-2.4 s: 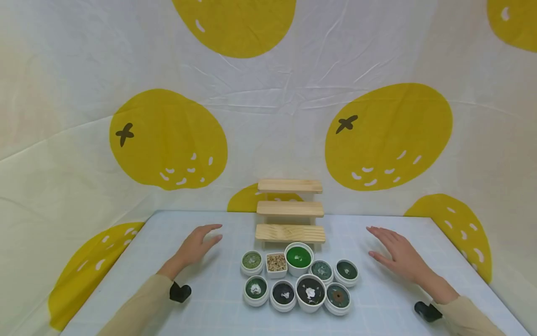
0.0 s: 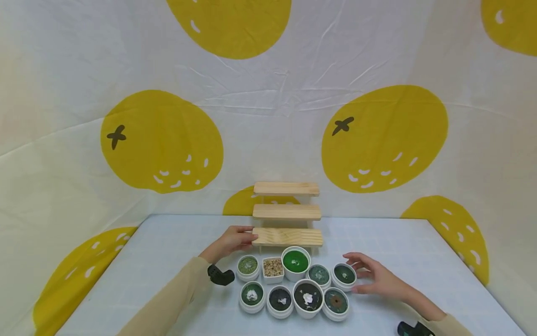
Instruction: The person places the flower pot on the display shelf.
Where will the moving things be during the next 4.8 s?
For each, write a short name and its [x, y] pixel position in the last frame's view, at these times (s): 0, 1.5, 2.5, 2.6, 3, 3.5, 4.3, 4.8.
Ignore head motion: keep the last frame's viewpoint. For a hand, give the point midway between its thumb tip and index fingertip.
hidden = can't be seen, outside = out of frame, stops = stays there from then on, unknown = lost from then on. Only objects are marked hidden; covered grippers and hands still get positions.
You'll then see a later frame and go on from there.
small white pot with dark green filling: [344, 275] [344, 275] [343, 275] [344, 274] [343, 264] [337, 249] [315, 230] [305, 214]
right hand: [348, 274] [344, 278] [344, 277] [344, 276] [343, 266] [336, 251] [315, 230] [304, 216]

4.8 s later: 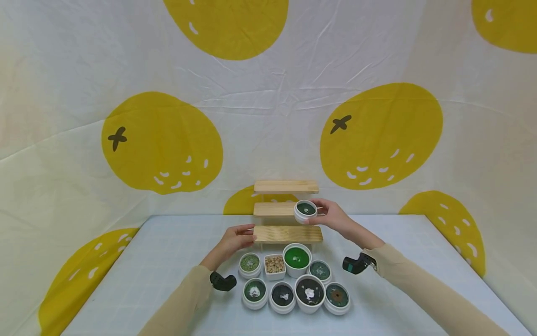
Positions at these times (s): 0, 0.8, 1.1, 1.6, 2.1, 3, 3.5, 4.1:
small white pot with dark green filling: [305, 211] [292, 196] [287, 190] [277, 186] [272, 181] [265, 179] stops
right hand: [305, 213] [291, 199] [285, 192] [275, 186] [269, 182] [264, 180] [266, 180] [276, 183]

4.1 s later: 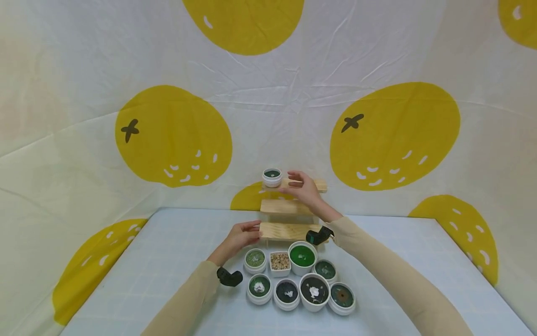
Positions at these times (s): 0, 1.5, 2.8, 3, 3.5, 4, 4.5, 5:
right hand: [284, 181] [305, 218] [333, 258] [336, 265] [341, 277] [344, 290] [343, 294] [342, 299]

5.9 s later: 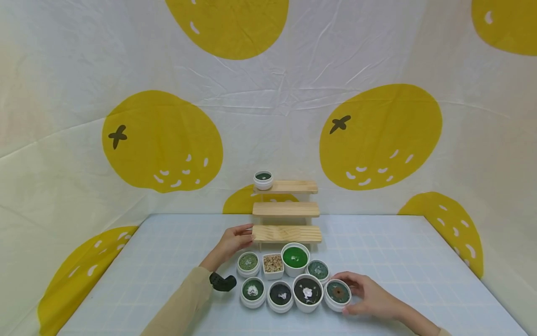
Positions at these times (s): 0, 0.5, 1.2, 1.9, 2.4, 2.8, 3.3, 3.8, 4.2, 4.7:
small white pot with brown-centered green filling: [337, 294] [342, 280] [333, 246] [312, 220] [301, 203] [294, 195] [292, 186] [289, 181] stops
right hand: [338, 297] [342, 282] [332, 247] [311, 222] [300, 205] [294, 198] [291, 187] [287, 182] stops

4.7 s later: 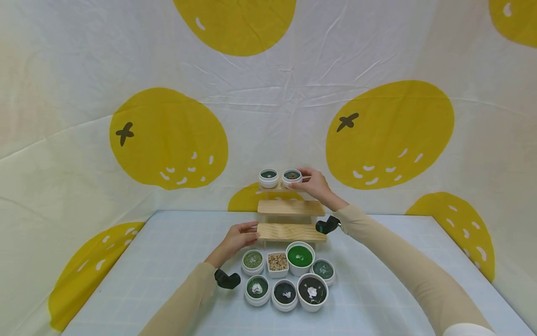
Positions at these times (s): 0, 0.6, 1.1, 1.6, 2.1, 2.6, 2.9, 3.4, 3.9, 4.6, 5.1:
right hand: [291, 178] [293, 177] [300, 178] [310, 187] [318, 203] [324, 223] [328, 239] [335, 257] [328, 269] [322, 274] [320, 275]

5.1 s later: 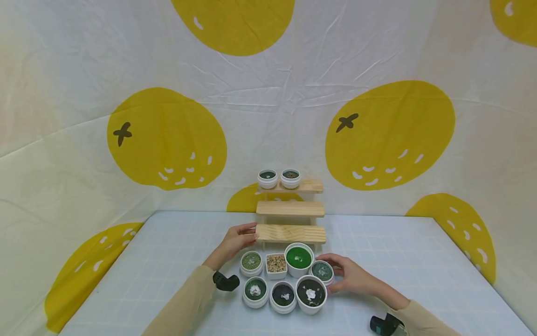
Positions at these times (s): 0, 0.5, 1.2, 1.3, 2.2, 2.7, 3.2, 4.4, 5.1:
small white pot with gray-green filling: [322, 273] [322, 272] [328, 270] [330, 269] [337, 238] [333, 227] [331, 212] [323, 184] [318, 181]
right hand: [319, 277] [320, 278] [327, 275] [329, 273] [336, 241] [331, 229] [330, 212] [322, 183] [316, 182]

